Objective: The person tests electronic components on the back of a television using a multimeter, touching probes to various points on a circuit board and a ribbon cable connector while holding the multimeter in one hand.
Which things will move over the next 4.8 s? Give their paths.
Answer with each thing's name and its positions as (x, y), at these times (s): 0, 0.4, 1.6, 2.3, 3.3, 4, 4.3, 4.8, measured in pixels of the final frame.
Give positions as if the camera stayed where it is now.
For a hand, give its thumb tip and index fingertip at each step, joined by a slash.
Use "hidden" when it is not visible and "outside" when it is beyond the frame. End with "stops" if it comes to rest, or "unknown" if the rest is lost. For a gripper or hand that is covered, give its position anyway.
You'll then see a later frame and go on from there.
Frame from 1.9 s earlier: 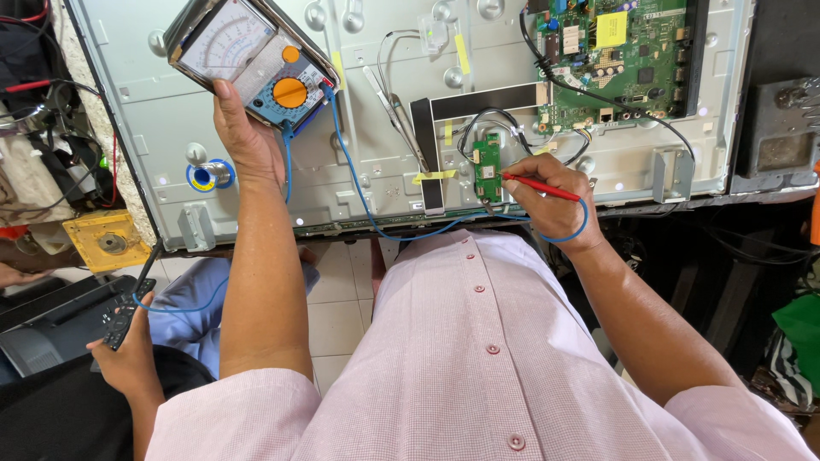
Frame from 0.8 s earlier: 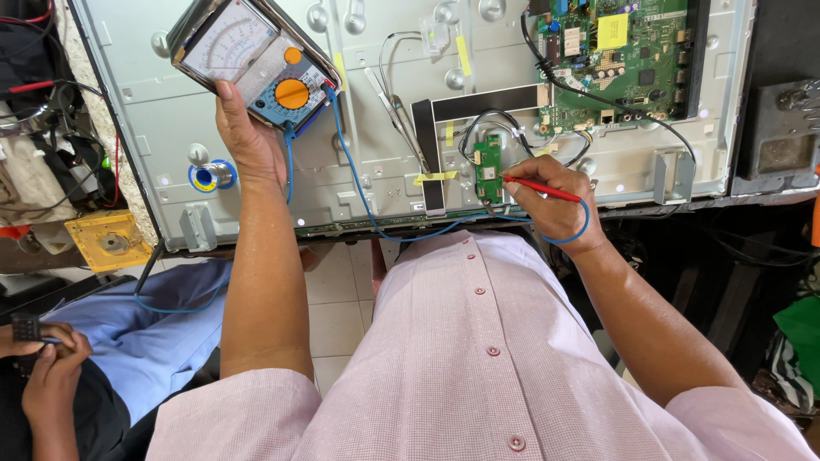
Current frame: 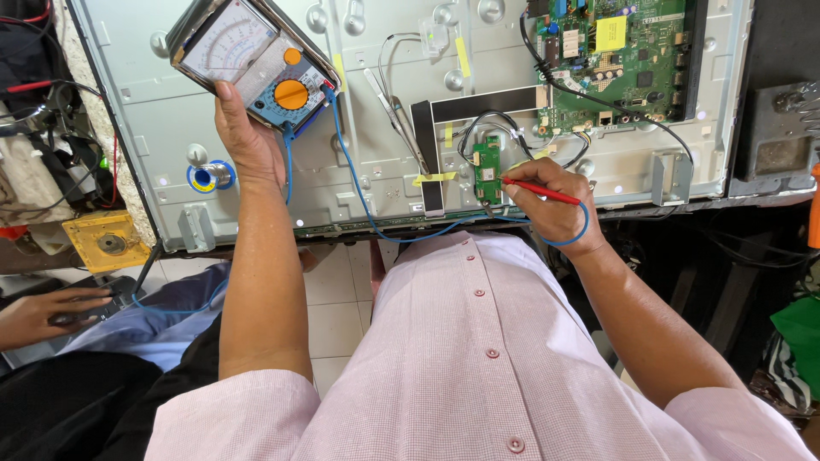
red test probe with blue lead: (542, 191) (541, 191) (541, 191) (542, 192) (539, 195) (534, 196) (530, 197) (528, 202)

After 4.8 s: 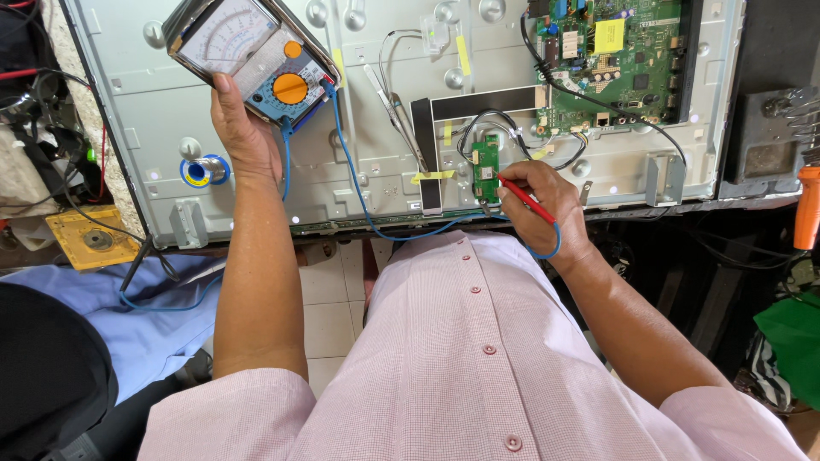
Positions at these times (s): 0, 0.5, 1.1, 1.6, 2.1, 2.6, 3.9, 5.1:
red test probe with blue lead: (528, 201) (517, 206) (512, 205) (504, 199) (513, 198) (510, 199) (428, 240) (485, 248)
left hand: (216, 78)/(236, 46) (215, 76)/(235, 42) (217, 79)/(238, 48) (217, 78)/(238, 49) (224, 78)/(236, 46) (225, 77)/(237, 51) (218, 79)/(229, 47) (405, 34)/(406, 15)
right hand: (504, 192)/(504, 177) (494, 195)/(492, 180) (488, 194)/(488, 179) (486, 189)/(484, 178) (491, 190)/(486, 177) (488, 190)/(484, 176) (416, 245)/(403, 226) (455, 245)/(432, 219)

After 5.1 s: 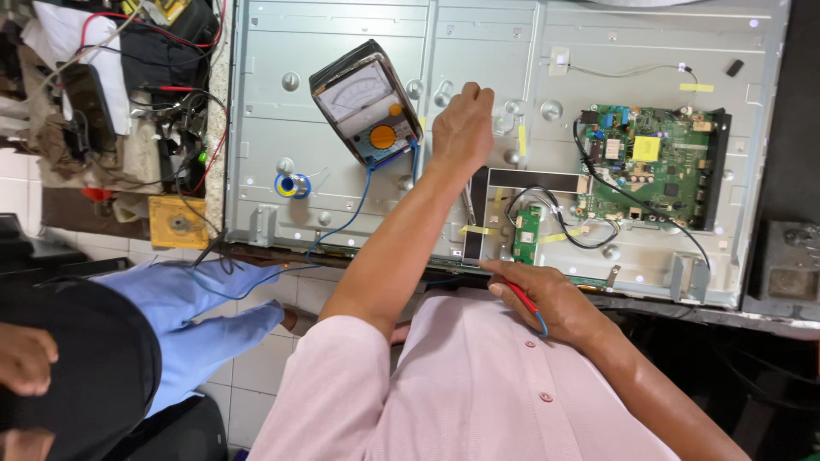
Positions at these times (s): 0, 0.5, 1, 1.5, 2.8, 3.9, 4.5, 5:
red test probe with blue lead: (521, 296) (551, 289) (562, 290) (573, 296) (577, 290) (569, 290) (572, 290) (593, 296)
small clear plastic sensor module with cable: hidden (429, 139) (417, 145) (411, 141) (413, 138) (416, 158) (400, 164) (399, 165)
left hand: (485, 119)/(489, 106) (444, 143)/(446, 136) (445, 155)/(443, 147) (435, 150)/(436, 147) (437, 151)/(439, 145) (448, 160)/(447, 155) (425, 164)/(428, 160) (424, 163)/(428, 158)
right hand: (496, 287)/(479, 262) (523, 290)/(505, 267) (532, 291)/(510, 267) (547, 296)/(523, 273) (548, 292)/(527, 266) (542, 294)/(518, 270) (545, 290)/(523, 269) (564, 292)/(544, 270)

